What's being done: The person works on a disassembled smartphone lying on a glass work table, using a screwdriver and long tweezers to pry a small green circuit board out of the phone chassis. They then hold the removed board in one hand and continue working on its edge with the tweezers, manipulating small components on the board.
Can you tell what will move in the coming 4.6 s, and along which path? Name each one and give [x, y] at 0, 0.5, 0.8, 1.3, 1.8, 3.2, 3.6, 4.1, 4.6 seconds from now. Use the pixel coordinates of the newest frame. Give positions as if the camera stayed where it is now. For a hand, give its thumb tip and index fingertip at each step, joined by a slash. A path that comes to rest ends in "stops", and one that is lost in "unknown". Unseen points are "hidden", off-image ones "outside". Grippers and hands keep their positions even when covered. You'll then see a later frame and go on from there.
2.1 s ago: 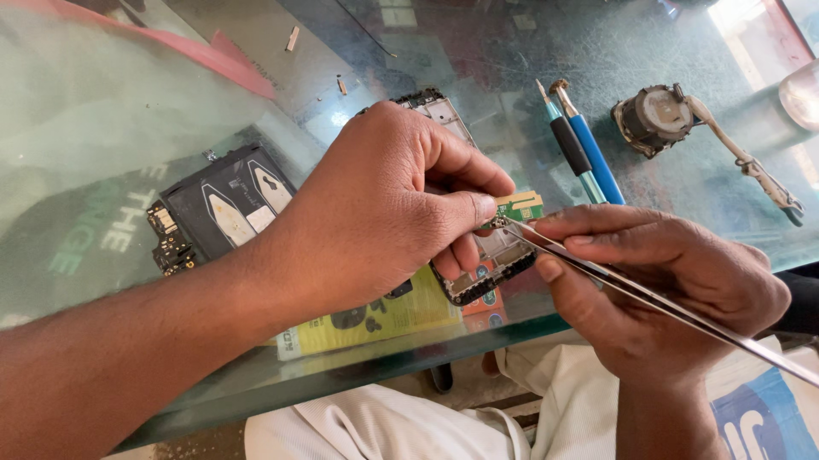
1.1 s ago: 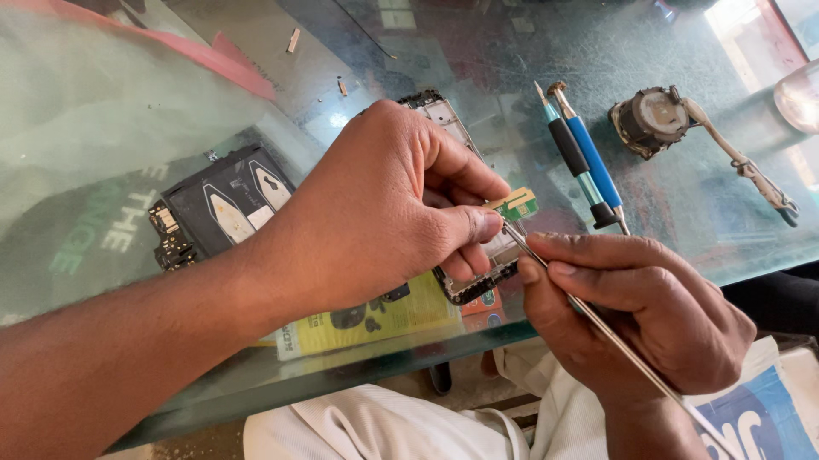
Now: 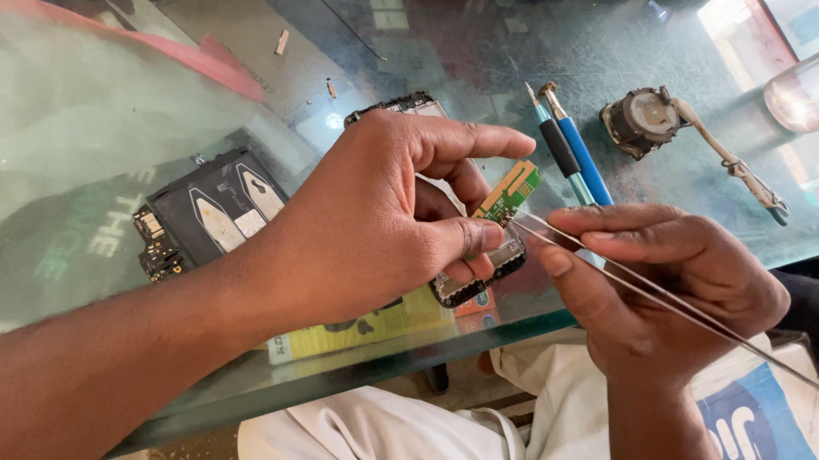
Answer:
small green circuit board: [504, 202] [493, 200] [493, 207] [490, 213] [491, 209] [499, 202] [491, 188] [492, 205] [488, 208]
long metal tweezers: [665, 300] [654, 294] [650, 320] [641, 333] [652, 324] [663, 256] [661, 281] [644, 319] [633, 323]
left hand: [492, 236]/[534, 153] [488, 226]/[524, 162] [484, 230]/[518, 174] [478, 234]/[520, 178] [480, 234]/[518, 171] [491, 236]/[519, 153] [467, 213]/[530, 151] [474, 221]/[496, 202] [468, 224]/[495, 198]
right hand: [566, 234]/[608, 230] [552, 244]/[608, 215] [548, 252]/[594, 253] [536, 259]/[587, 259] [551, 259]/[597, 251] [586, 238]/[604, 239] [572, 244]/[608, 245] [540, 241]/[574, 257] [529, 247]/[564, 254]

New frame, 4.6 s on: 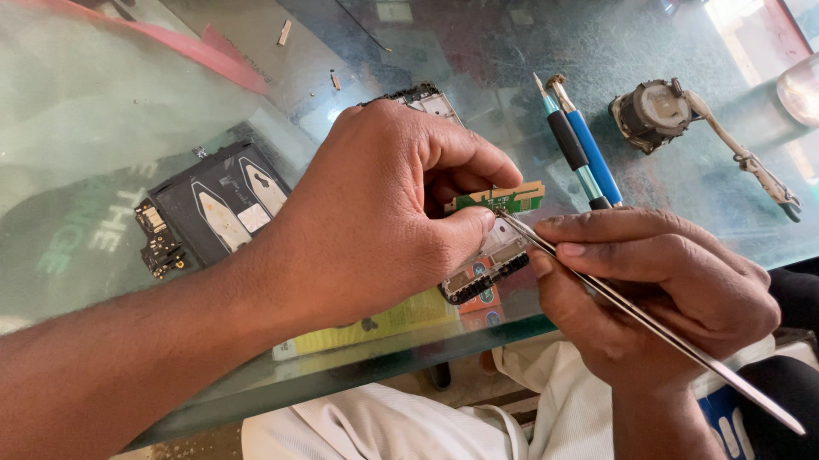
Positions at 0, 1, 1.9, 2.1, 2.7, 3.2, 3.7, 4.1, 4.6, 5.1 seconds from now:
small green circuit board: [498, 202] [515, 204] [514, 178] [511, 188] [495, 192] [502, 185] [472, 176] [513, 191] [519, 206] [518, 199]
long metal tweezers: [649, 321] [693, 259] [682, 289] [676, 299] [683, 278] [677, 277] [683, 277] [684, 273] [671, 300] [657, 313]
left hand: [477, 218]/[505, 192] [494, 230]/[532, 192] [497, 215]/[514, 181] [501, 219]/[515, 182] [475, 214]/[517, 195] [509, 225]/[523, 186] [462, 217]/[530, 179] [483, 218]/[526, 157] [508, 255]/[545, 164] [493, 246]/[527, 120]
right hand: [539, 242]/[577, 249] [613, 231]/[634, 243] [582, 236]/[630, 239] [574, 237]/[617, 235] [599, 234]/[651, 220] [563, 225]/[608, 219] [579, 238]/[627, 228] [589, 233]/[639, 222] [562, 237]/[614, 222] [550, 226]/[586, 247]

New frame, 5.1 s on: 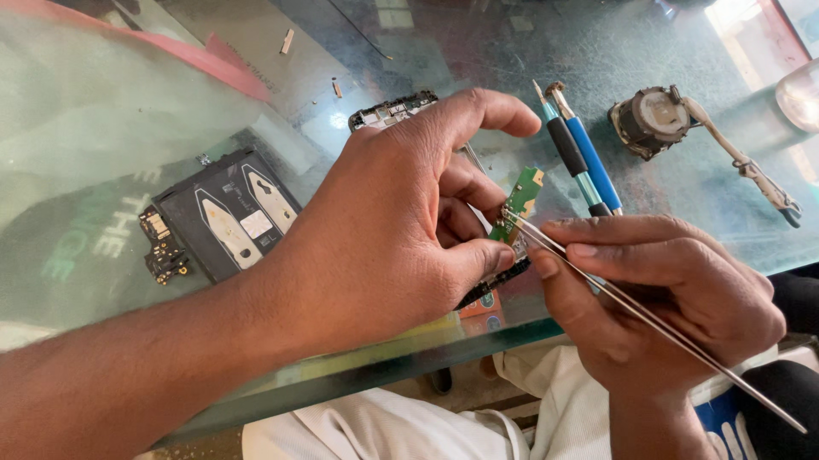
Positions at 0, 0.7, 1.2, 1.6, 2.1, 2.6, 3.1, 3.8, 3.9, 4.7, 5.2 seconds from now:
small green circuit board: [517, 207] [527, 228] [534, 230] [521, 216] [525, 224] [521, 228] [532, 232] [508, 203] [507, 204] [503, 220] [492, 218]
long metal tweezers: [655, 321] [678, 287] [683, 224] [668, 287] [671, 297] [667, 285] [670, 219] [671, 275] [667, 277] [654, 308] [634, 342]
left hand: [492, 254]/[526, 130] [512, 270]/[521, 163] [497, 264]/[521, 176] [501, 262]/[513, 163] [509, 275]/[521, 163] [506, 272]/[522, 154] [495, 269]/[536, 159] [504, 252]/[561, 155] [504, 258]/[553, 161] [499, 265]/[542, 159] [494, 260]/[531, 154]
right hand: [548, 234]/[585, 254] [583, 237]/[612, 244] [609, 217]/[625, 223] [571, 239]/[610, 245] [574, 246]/[610, 255] [573, 246]/[602, 253] [602, 217]/[620, 223] [577, 250]/[613, 235] [570, 253]/[609, 241] [554, 245]/[580, 257] [521, 251]/[560, 261]

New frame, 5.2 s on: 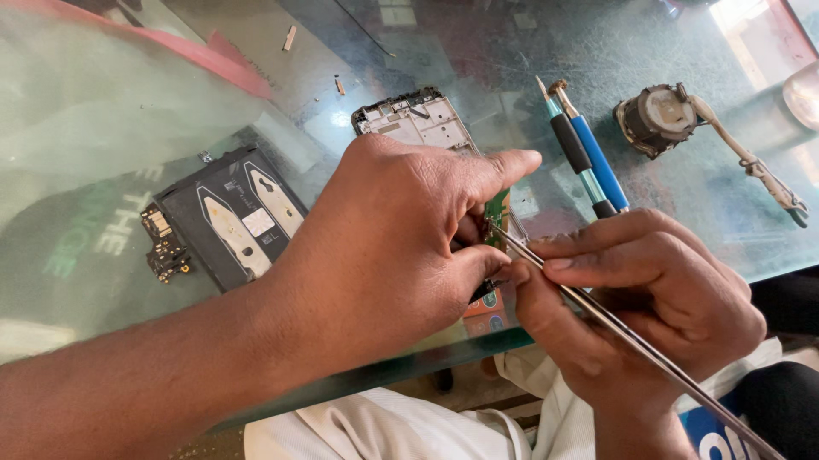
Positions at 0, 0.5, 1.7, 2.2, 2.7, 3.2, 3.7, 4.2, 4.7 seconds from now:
small green circuit board: [495, 218] [493, 211] [519, 228] [516, 226] [515, 234] [522, 233] [532, 178] [520, 169] [520, 186]
long metal tweezers: [640, 345] [621, 346] [663, 321] [662, 323] [661, 331] [659, 329] [704, 294] [679, 272] [666, 303]
left hand: [498, 261]/[536, 153] [486, 243]/[531, 154] [497, 200]/[533, 187] [492, 204]/[519, 176] [508, 212]/[510, 164] [509, 203]/[498, 205] [496, 187]/[485, 190] [505, 214]/[520, 156] [513, 226]/[504, 215]
right hand: [525, 252]/[564, 262] [525, 251]/[566, 267] [549, 248]/[594, 247] [545, 249]/[598, 244] [539, 245]/[582, 256] [533, 239]/[580, 250] [611, 228]/[647, 234] [579, 215]/[628, 224] [555, 219]/[601, 246]

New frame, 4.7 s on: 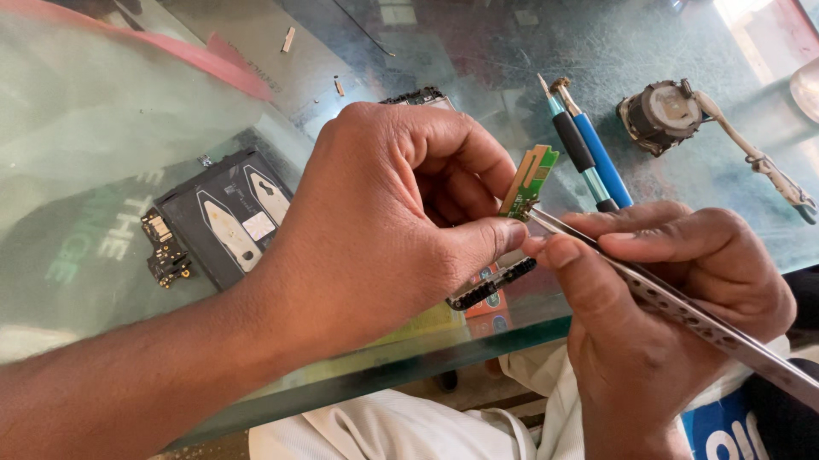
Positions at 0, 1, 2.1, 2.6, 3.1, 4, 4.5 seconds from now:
small green circuit board: [526, 188] [518, 194] [523, 216] [505, 218] [500, 205] [492, 149] [475, 106]
long metal tweezers: [678, 307] [694, 308] [699, 280] [678, 346] [631, 381] [687, 227] [638, 278]
left hand: [519, 229]/[510, 217] [514, 236]/[493, 224] [513, 251]/[500, 237] [479, 256]/[478, 233] [456, 239]/[466, 229] [485, 175]/[497, 153] [464, 137]/[470, 121]
right hand: [561, 221]/[609, 249] [565, 225]/[616, 235] [588, 234]/[611, 252] [548, 245]/[589, 266] [524, 233]/[571, 279] [588, 192]/[590, 184] [500, 244]/[523, 232]

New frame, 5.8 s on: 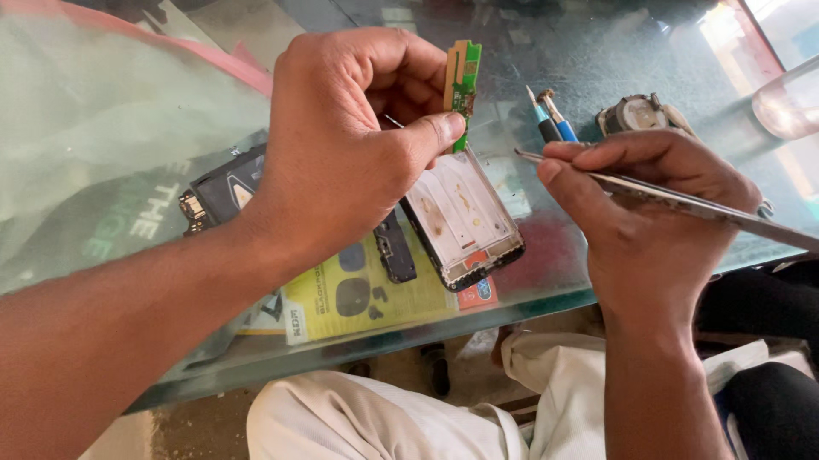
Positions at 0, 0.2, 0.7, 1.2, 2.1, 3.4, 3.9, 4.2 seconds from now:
small green circuit board: [461, 95] [470, 119] [494, 152] [488, 153] [491, 169] [509, 170] stops
long metal tweezers: [669, 199] [655, 187] [685, 209] [626, 215] [626, 242] [630, 228] [631, 218] [638, 212]
left hand: [455, 118]/[458, 102] [458, 143]/[467, 124] [489, 178]/[513, 99] [479, 176]/[502, 113] [475, 191]/[514, 131] [475, 185]/[516, 152] stops
right hand: [555, 168]/[577, 168] [546, 152]/[573, 141] [588, 176]/[638, 157] [540, 192]/[570, 191] [538, 201]/[558, 198] [535, 202]/[563, 200] [547, 198]/[563, 186] [553, 196]/[570, 179]

